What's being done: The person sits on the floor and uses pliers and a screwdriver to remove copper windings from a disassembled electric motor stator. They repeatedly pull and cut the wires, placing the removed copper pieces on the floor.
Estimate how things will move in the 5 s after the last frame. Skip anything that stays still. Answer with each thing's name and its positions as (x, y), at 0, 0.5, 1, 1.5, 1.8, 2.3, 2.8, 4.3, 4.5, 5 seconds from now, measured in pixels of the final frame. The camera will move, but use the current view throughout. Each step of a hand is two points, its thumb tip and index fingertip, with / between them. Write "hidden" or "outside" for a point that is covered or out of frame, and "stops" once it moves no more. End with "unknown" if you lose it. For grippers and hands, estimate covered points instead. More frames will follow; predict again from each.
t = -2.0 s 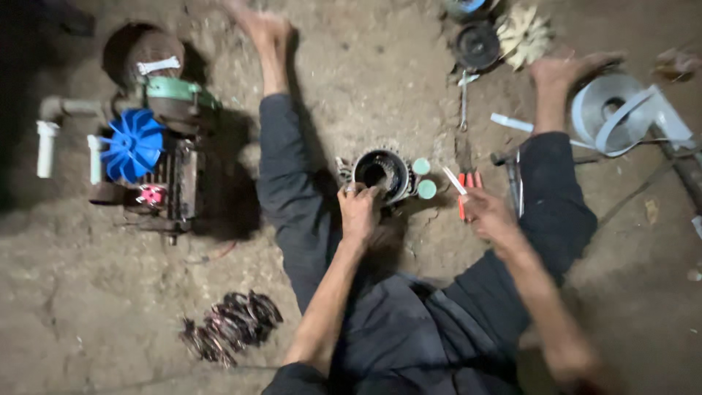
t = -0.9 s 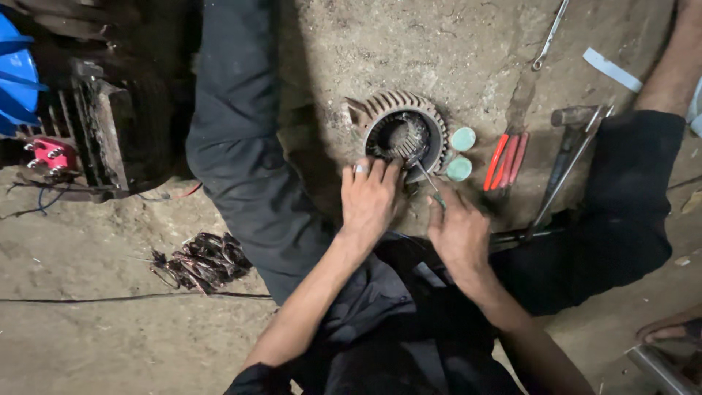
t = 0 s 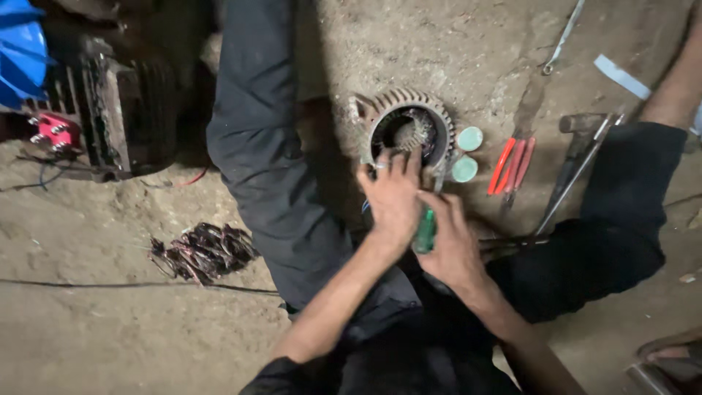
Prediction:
finned motor stator housing: (407, 132) (406, 121) (410, 119) (406, 110) (404, 113) (403, 117) (399, 127) (395, 128) (400, 128) (402, 130)
green-handled screwdriver: (430, 214) (465, 173) (448, 152) (441, 137) (423, 120) (428, 105) hidden (501, 192) (503, 196) (480, 204)
left hand: (417, 176)/(411, 148) (457, 202)/(436, 161) (415, 203)/(415, 180) (409, 169)/(406, 156) (411, 169)/(404, 169) (409, 172)/(396, 172) (402, 175)/(393, 176) (416, 149)/(400, 143) (413, 152)/(405, 139) (372, 170)/(366, 150)
right hand: (421, 240)/(424, 194) (481, 215)/(486, 200) (465, 195)/(469, 174) (457, 190)/(457, 165) (455, 185)/(448, 157) (437, 136)/(450, 141) (391, 97)/(414, 100) (511, 211)/(515, 216) (509, 213)/(511, 218) (473, 224)/(472, 217)

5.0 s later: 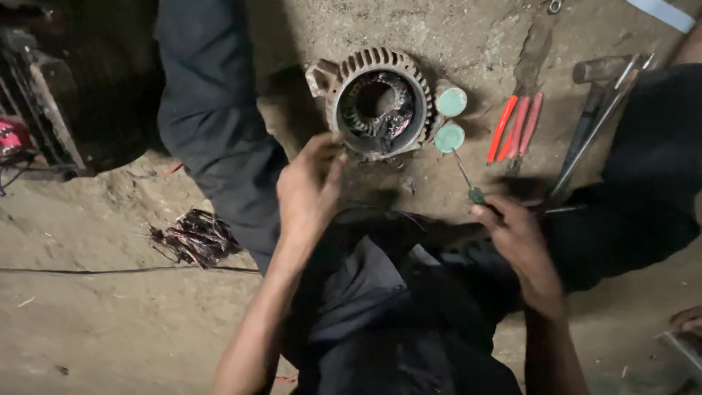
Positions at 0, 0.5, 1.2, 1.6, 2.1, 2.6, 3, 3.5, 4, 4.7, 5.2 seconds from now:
finned motor stator housing: (378, 106) (372, 106) (400, 94) stops
green-handled screwdriver: (473, 191) (448, 186) (444, 178) (444, 178) (444, 178) (444, 178) (444, 178) (444, 178) hidden hidden hidden
pink-handled pliers: (522, 134) (522, 134) (522, 134) (544, 109) (601, 151) (482, 197) (555, 164) (512, 145) stops
orange-handled cutting snips: (519, 98) (519, 98) (519, 98) (519, 98) (519, 98) (519, 98) (532, 89) (522, 167) (437, 195) (388, 184) (400, 173)
left hand: (345, 158)/(338, 133) (359, 135)/(314, 97) (342, 164)/(318, 137) (373, 185)/(371, 168) (391, 181)/(394, 168) (431, 201)/(424, 181) (407, 192)/(403, 179) (425, 195)/(424, 175) (420, 194)/(436, 193) (401, 126)/(404, 128) outside
right hand: (473, 208)/(474, 198) (449, 193)/(453, 186) (518, 142)/(533, 133) (506, 127)/(533, 111) (634, 132)/(615, 133) (539, 206)/(537, 193) (497, 124)/(538, 109) (521, 207)/(501, 180) (457, 245)/(434, 224) (450, 151)/(436, 155) (503, 141)/(479, 145)

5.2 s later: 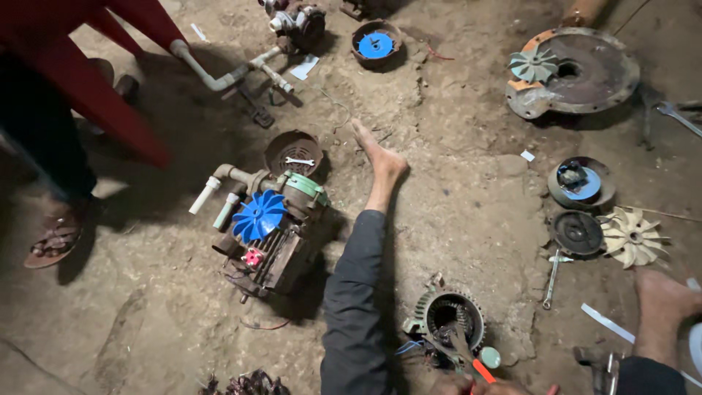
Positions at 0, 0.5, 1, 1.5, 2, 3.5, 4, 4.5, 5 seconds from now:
finned motor stator housing: (450, 323) (450, 323) (450, 323) (450, 323) (450, 323) (450, 323) (450, 323) (487, 278) (474, 318)
orange-handled cutting snips: (472, 364) (479, 362) (479, 341) (481, 342) (484, 352) (483, 372) (488, 356) (492, 354) (486, 361)
left hand: (396, 143)/(357, 120) (394, 141)/(358, 121) (474, 355)/(477, 360) (473, 353)/(488, 367) (505, 368)/(508, 384) outside (463, 349)/(457, 344) (467, 311)/(471, 300) (467, 244)/(464, 253)
right hand: (541, 367)/(524, 372) (495, 352)/(478, 357) (504, 365)/(485, 368) (492, 352)/(480, 366) outside outside outside outside outside

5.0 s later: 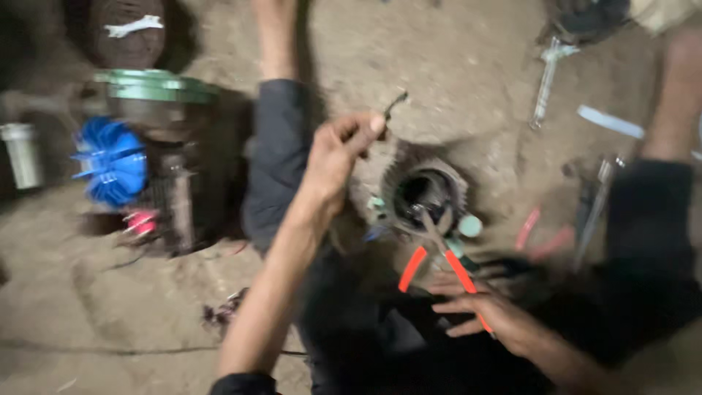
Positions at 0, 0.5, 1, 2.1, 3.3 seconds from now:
short dark piece of copper winding: (393, 106) (418, 69) (426, 18) hidden hidden
left hand: (384, 118)/(387, 128) (410, 82)/(421, 96) (460, 65)/(422, 22) (444, 253)/(459, 270) (465, 267)/(459, 277)
right hand: (452, 300)/(436, 277) (450, 288)/(431, 265) (447, 283)/(431, 267) (442, 275)/(438, 271) (448, 297)/(439, 297)

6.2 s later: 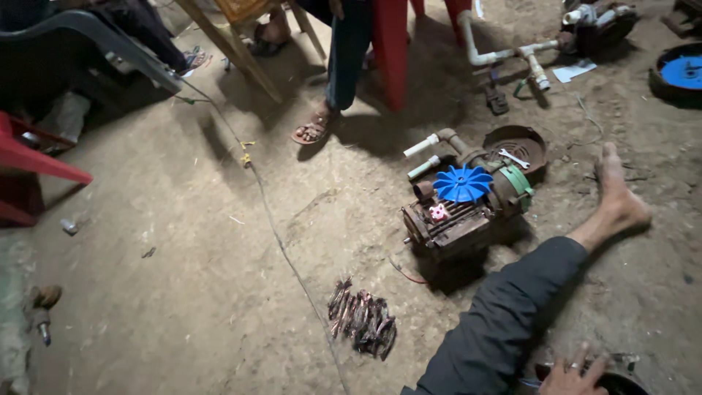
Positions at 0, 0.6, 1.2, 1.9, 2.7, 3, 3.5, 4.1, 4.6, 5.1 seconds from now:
finned motor stator housing: (609, 380) (611, 388) (623, 375) stops
left hand: (598, 268)/(595, 261) (587, 382)/(580, 366) (526, 367)/(533, 370) outside outside outside outside outside stops
right hand: (588, 367)/(598, 369) outside outside outside outside outside outside outside outside outside

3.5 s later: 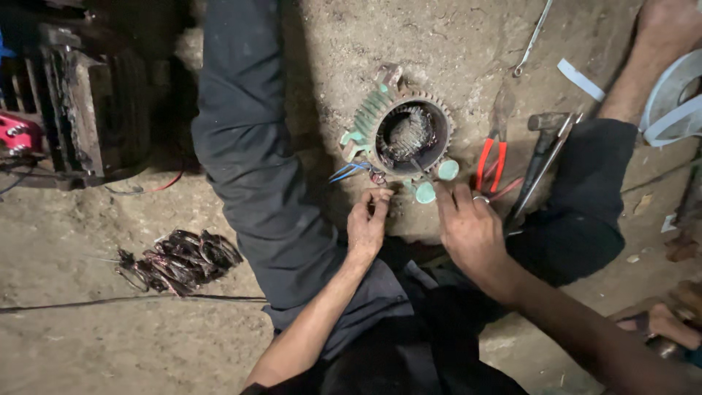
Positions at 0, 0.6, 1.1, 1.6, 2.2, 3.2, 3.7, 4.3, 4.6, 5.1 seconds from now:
green-handled screwdriver: (434, 182) (435, 185) (435, 187) (435, 175) (428, 185) (437, 181) (440, 169) (437, 190) (432, 185) hidden
left hand: (386, 196)/(388, 193) (385, 192)/(385, 190) (383, 192)/(380, 192) (382, 193)/(382, 192) (382, 194)/(377, 196) (374, 193)/(359, 182) (372, 191)/(358, 182) (355, 163)/(341, 153) (353, 117)/(342, 104) (360, 109)/(362, 93)
right hand: (449, 211)/(440, 181) (444, 172)/(448, 164) (430, 196)/(434, 176) (444, 188)/(437, 170) (427, 192)/(429, 174) (433, 188)/(433, 176) (439, 177)/(435, 166) (438, 197)/(439, 181) (433, 198)/(432, 181) (419, 169)/(423, 157)

